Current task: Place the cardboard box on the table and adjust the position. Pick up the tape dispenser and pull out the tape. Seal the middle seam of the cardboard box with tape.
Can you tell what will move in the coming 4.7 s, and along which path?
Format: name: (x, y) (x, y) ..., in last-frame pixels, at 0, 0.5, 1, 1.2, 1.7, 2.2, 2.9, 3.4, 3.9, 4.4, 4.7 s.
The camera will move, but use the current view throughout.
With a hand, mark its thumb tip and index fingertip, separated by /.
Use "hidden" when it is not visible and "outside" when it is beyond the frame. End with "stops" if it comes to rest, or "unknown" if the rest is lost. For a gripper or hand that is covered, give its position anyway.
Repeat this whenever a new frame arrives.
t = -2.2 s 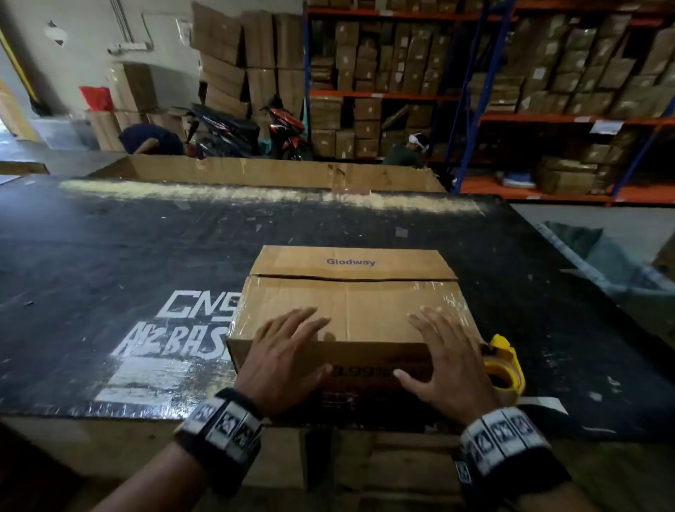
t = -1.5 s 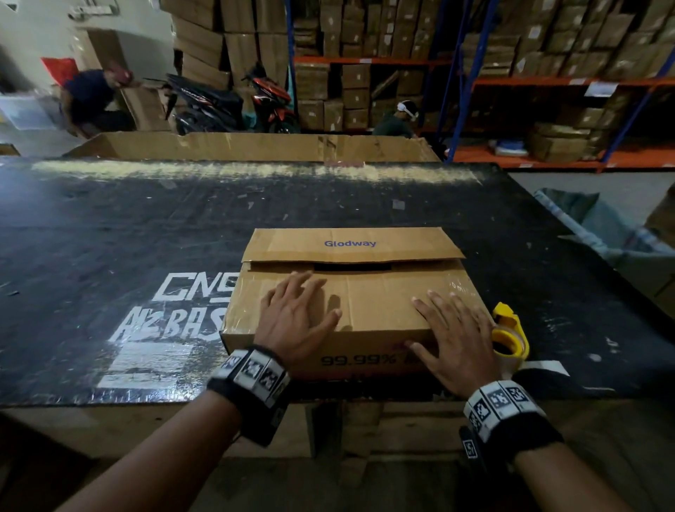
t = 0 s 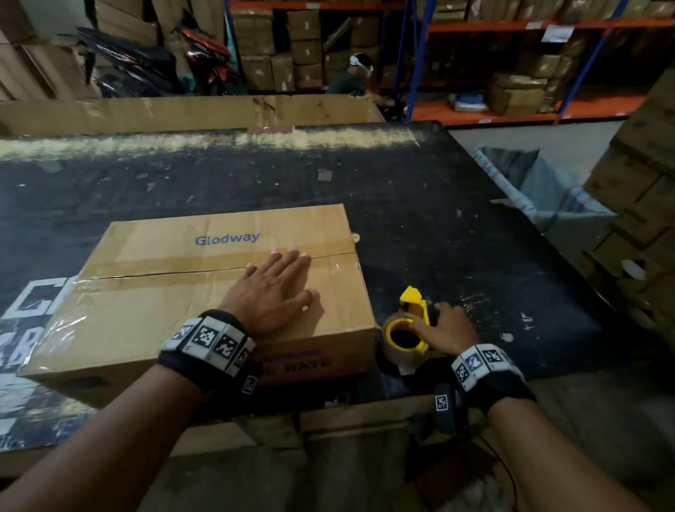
yellow tape dispenser: (408, 327) (426, 262) (310, 216) (311, 217) (162, 206) (9, 237) (1, 235) outside (1, 245) (1, 247) outside
left hand: (313, 288)/(307, 251) (313, 286)/(306, 249) (312, 291)/(305, 252) (251, 292)/(238, 246) (114, 304)/(122, 266) (46, 285)/(52, 263) (34, 249)/(46, 233) (38, 254)/(51, 239) (47, 278)/(54, 266) (85, 307)/(76, 295) (77, 292)/(77, 251)
right hand: (407, 323)/(433, 315) (428, 266)/(443, 247) (319, 239)/(320, 198) (325, 241)/(324, 198) (221, 230)/(209, 187) (93, 266)/(86, 217) (77, 268)/(88, 220) (68, 268)/(60, 215) (67, 267)/(75, 231) (61, 268)/(79, 235) (58, 269)/(59, 229)

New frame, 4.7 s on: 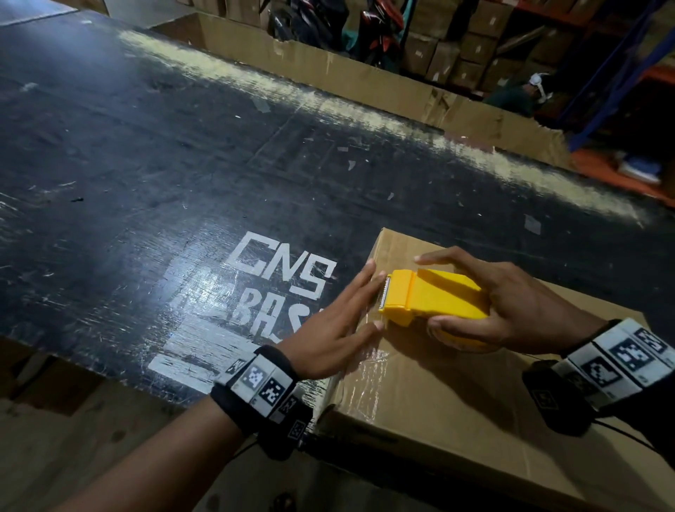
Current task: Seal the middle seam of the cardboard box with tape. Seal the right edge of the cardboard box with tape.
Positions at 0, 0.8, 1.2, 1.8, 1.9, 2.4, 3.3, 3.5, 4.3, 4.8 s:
yellow tape dispenser: (438, 302) (636, 365) (653, 375) outside outside outside outside outside outside outside
left hand: (381, 320)/(384, 268) (383, 323)/(390, 277) (480, 372)/(451, 304) (554, 406)/(512, 326) (570, 412)/(513, 328) (602, 427)/(518, 330) outside outside (663, 282)/(664, 279) (618, 300)/(630, 302)
right hand: (440, 326)/(420, 260) (653, 408)/(600, 326) (654, 399)/(613, 329) outside/(635, 343) outside outside outside outside outside outside

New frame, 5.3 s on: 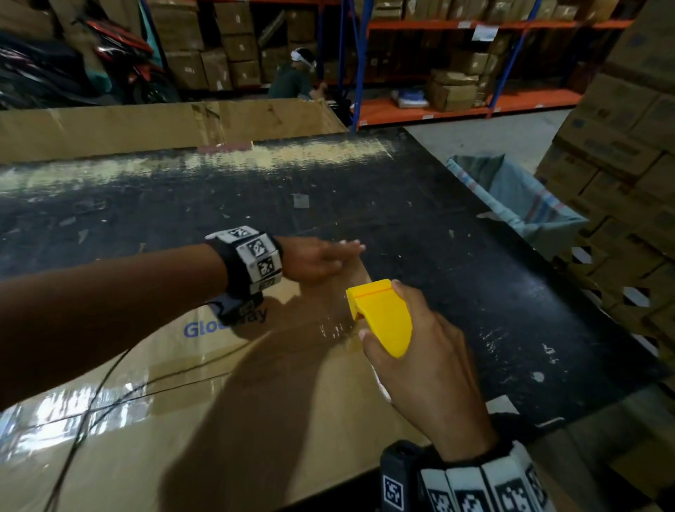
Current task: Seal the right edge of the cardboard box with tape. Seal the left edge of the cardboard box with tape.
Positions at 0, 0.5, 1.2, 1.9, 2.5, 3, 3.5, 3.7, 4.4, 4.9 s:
yellow tape dispenser: (381, 322) (422, 404) (413, 404) outside outside outside outside outside outside outside
left hand: (343, 266)/(360, 247) (338, 291)/(360, 259) (361, 405)/(399, 313) (364, 408)/(401, 318) (465, 468)/(493, 406) outside (166, 385)/(187, 335) (42, 321)/(72, 280) (79, 279)/(92, 266) (78, 298)/(103, 282)
right hand: (361, 331)/(392, 281) (392, 436)/(437, 346) (394, 413)/(428, 345) outside outside outside outside outside outside outside

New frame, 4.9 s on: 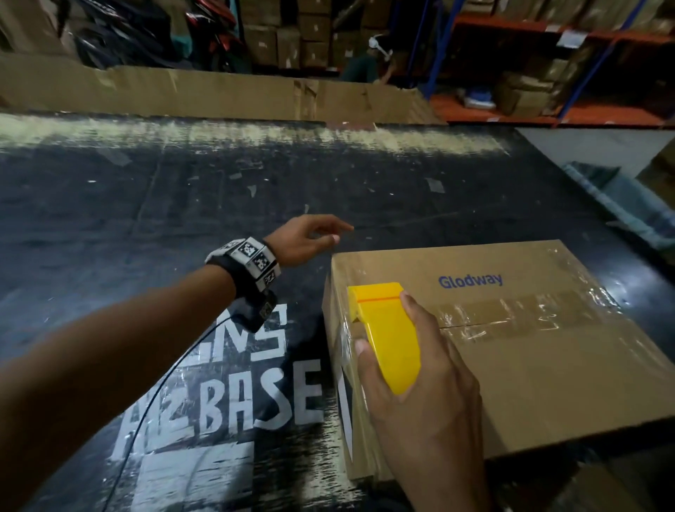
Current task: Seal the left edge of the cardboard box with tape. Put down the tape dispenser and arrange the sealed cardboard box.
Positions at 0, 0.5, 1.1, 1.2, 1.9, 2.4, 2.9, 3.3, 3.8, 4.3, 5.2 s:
yellow tape dispenser: (385, 336) (388, 360) (418, 457) (416, 451) outside outside outside outside (640, 373) (674, 381) (674, 381)
left hand: (337, 241)/(349, 231) (349, 272)/(372, 261) (368, 357)/(404, 340) (367, 359)/(403, 342) (377, 365)/(408, 348) (412, 482)/(441, 421) outside outside outside outside (532, 475)/(499, 418)
right hand: (357, 345)/(402, 289) (361, 368)/(404, 302) (384, 477)/(434, 395) (378, 470)/(428, 386) outside outside outside outside (647, 375)/(637, 377) outside (650, 430)/(628, 365)

